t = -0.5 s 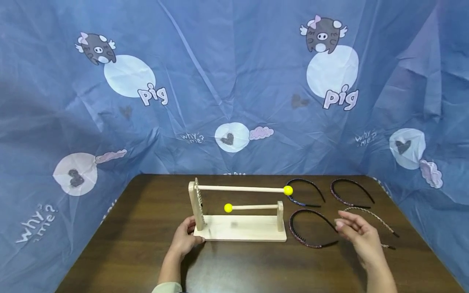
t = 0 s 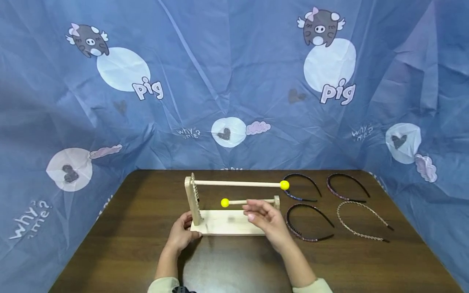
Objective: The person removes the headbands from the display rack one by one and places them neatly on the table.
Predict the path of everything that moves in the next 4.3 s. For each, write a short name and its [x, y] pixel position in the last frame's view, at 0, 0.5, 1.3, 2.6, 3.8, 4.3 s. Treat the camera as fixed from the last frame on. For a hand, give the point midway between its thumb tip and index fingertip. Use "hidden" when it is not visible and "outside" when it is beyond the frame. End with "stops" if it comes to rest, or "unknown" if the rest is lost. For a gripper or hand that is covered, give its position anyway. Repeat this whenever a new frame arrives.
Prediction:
thick beige braided headband: [196, 188] [196, 188] [251, 152] [319, 177] [272, 225] [260, 239]
right hand: [247, 205] [202, 205] [246, 183] [312, 208] [280, 252] [275, 266]

